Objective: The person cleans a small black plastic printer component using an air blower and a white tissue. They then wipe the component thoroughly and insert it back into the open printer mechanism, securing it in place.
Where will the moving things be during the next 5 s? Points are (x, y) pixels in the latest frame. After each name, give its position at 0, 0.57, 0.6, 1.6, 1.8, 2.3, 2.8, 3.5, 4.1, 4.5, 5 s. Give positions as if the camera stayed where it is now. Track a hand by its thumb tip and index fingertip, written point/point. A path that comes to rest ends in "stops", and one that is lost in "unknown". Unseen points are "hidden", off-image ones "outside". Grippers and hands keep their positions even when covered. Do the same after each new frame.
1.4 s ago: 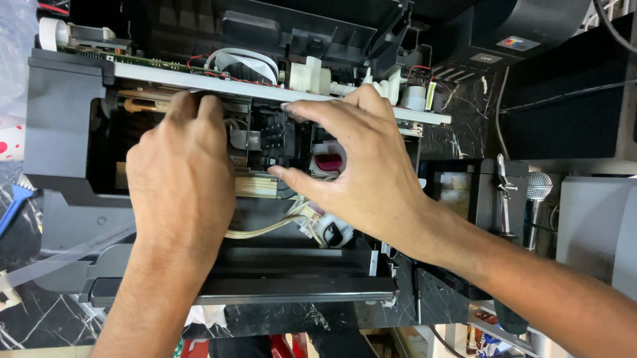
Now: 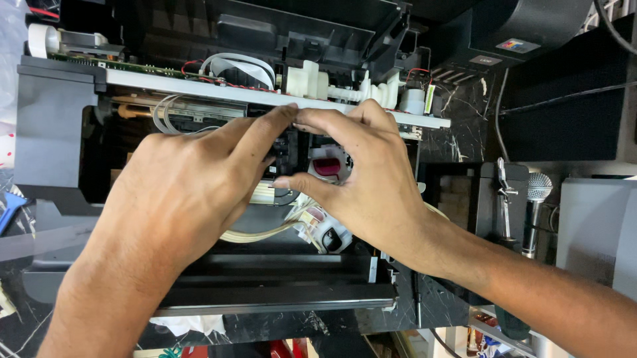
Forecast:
black plastic printhead component: (287, 149) (290, 150) (292, 152) hidden hidden hidden hidden hidden hidden (296, 159) (298, 159)
left hand: (245, 155)/(280, 104) (238, 157)/(260, 139) (238, 160)/(261, 143) (275, 125)/(282, 159) (282, 127)/(289, 158) (261, 141)/(275, 164) (282, 135)/(293, 152) (283, 128)/(288, 155) (278, 132)/(301, 137) (256, 138)/(285, 146) (263, 139)/(285, 146)
right hand: (277, 188)/(293, 111) (299, 196)/(311, 116) (302, 194)/(315, 118) (336, 129)/(332, 122) (330, 133)/(327, 121) (325, 140)/(324, 121) (325, 144)/(327, 125) (324, 152)/(325, 127) (320, 149)/(323, 129) (318, 151)/(316, 128) (317, 150)/(313, 138)

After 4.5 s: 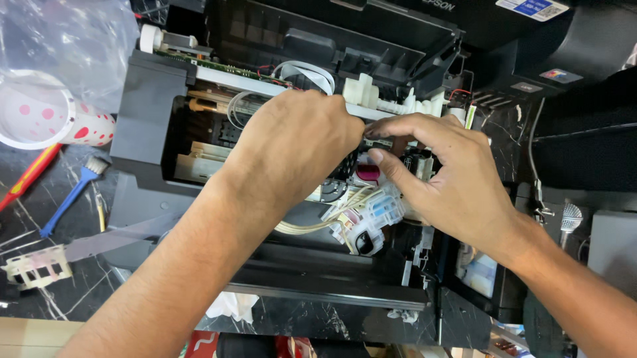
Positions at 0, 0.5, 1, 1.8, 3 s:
black plastic printhead component: (345, 163) (347, 163) (340, 152) (329, 133) (329, 133)
screwdriver with dark green handle: (542, 303) (542, 303) (552, 295) (569, 282) outside
left hand: (307, 141)/(333, 152) (313, 143)/(332, 151) (373, 153)/(400, 158) (558, 254)/(602, 235) outside
right hand: (372, 156)/(372, 135) (370, 156)/(367, 145) (484, 182)/(473, 150) (550, 287)/(571, 259) outside

